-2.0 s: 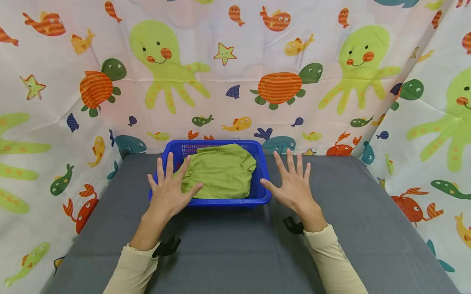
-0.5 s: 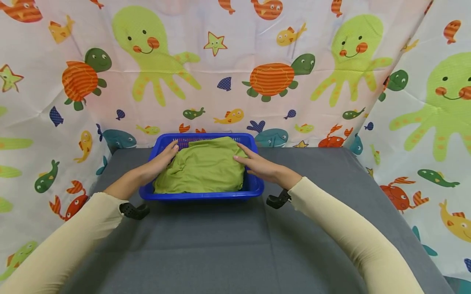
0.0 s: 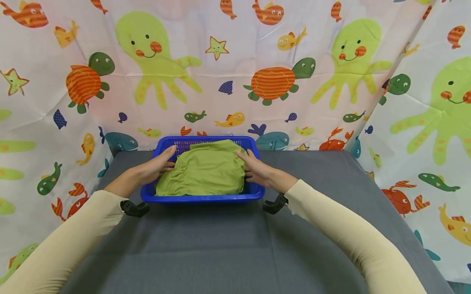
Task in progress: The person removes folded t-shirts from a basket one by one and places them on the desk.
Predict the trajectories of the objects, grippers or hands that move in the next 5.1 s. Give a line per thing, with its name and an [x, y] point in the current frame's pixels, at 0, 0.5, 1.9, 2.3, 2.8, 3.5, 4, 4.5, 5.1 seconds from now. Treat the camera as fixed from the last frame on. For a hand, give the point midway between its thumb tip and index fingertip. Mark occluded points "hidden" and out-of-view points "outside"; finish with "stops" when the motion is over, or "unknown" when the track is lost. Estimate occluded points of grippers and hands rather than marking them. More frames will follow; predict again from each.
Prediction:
lime green folded t-shirt: [206, 169] [206, 172] [209, 171] [210, 170] [206, 168] [208, 159] [217, 154] [237, 150] [266, 144]
left hand: [179, 145] [182, 145] [199, 165] [199, 173] [192, 157] [192, 142] [198, 133] [213, 131] [242, 125]
right hand: [245, 150] [246, 150] [230, 159] [230, 166] [233, 157] [239, 140] [246, 130] [262, 123] [288, 118]

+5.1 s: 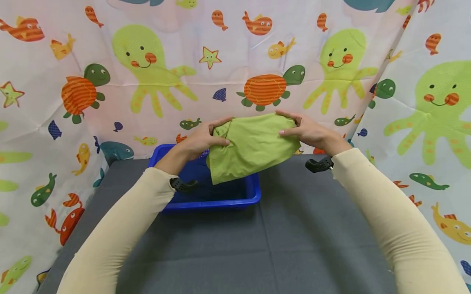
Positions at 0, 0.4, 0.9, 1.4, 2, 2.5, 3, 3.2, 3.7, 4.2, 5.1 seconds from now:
lime green folded t-shirt: [254, 145] [269, 144] [282, 146] [293, 147] [298, 151] [297, 153] [295, 152] [293, 153] [292, 162] [294, 165] [288, 170]
left hand: [234, 129] [250, 128] [265, 131] [276, 133] [284, 139] [283, 137] [277, 131] [275, 132] [276, 136] [275, 139] [272, 142]
right hand: [279, 122] [291, 120] [300, 120] [308, 123] [314, 128] [312, 130] [309, 128] [310, 130] [309, 138] [312, 142] [307, 147]

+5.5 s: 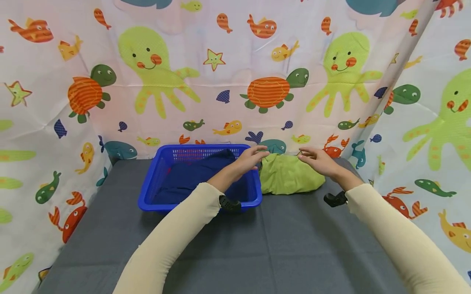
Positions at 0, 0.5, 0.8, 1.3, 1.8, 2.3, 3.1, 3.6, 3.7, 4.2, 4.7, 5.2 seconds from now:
navy blue folded t-shirt: [198, 176] [198, 176] [198, 176] [198, 176] [198, 176] [198, 176] [198, 176] [198, 183] [198, 183] [201, 180] [202, 182] [203, 187]
left hand: [270, 150] [254, 157] [243, 159] [229, 161] [208, 165] [188, 166] [180, 167] [178, 167] [179, 168] [183, 164] [190, 168] [192, 170]
right hand: [299, 153] [292, 153] [286, 157] [275, 159] [259, 165] [241, 168] [231, 163] [234, 166] [234, 165] [233, 159] [227, 160] [225, 163]

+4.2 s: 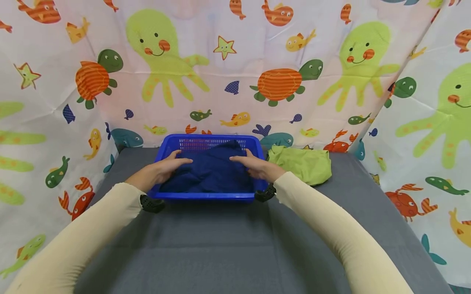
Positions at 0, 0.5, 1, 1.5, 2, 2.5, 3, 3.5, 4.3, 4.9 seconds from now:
navy blue folded t-shirt: [210, 171] [211, 172] [211, 176] [212, 175] [213, 172] [213, 170] [215, 170] [215, 180] [220, 170] [222, 178]
left hand: [189, 155] [196, 159] [198, 161] [200, 168] [200, 170] [201, 172] [198, 170] [196, 162] [198, 150] [200, 168]
right hand: [240, 153] [235, 153] [233, 156] [228, 167] [227, 170] [226, 170] [230, 167] [235, 156] [241, 141] [235, 166]

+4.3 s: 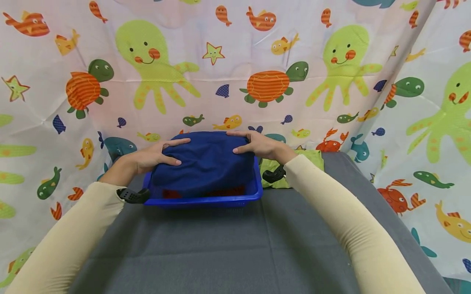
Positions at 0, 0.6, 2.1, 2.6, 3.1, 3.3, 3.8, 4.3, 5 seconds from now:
navy blue folded t-shirt: [205, 163] [207, 175] [206, 174] [212, 159] [221, 154] [227, 153] [246, 148] [270, 140] [303, 154]
left hand: [190, 151] [193, 170] [193, 167] [197, 150] [205, 143] [210, 140] [225, 133] [244, 125] [279, 138]
right hand: [232, 142] [228, 167] [230, 162] [239, 144] [251, 137] [256, 134] [276, 128] [299, 117] [335, 128]

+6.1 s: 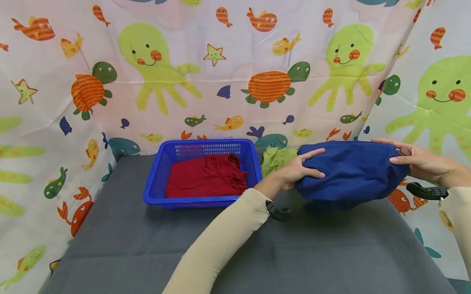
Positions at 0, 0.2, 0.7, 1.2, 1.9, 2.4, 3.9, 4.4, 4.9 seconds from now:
navy blue folded t-shirt: [352, 173] [353, 179] [349, 202] [346, 214] [347, 218] [344, 215] stops
left hand: [326, 161] [329, 168] [327, 193] [318, 207] [310, 207] [303, 197] [221, 172] [198, 171] [187, 167]
right hand: [378, 150] [378, 159] [371, 182] [371, 199] [373, 195] [359, 180] [278, 174] [256, 176] [241, 173]

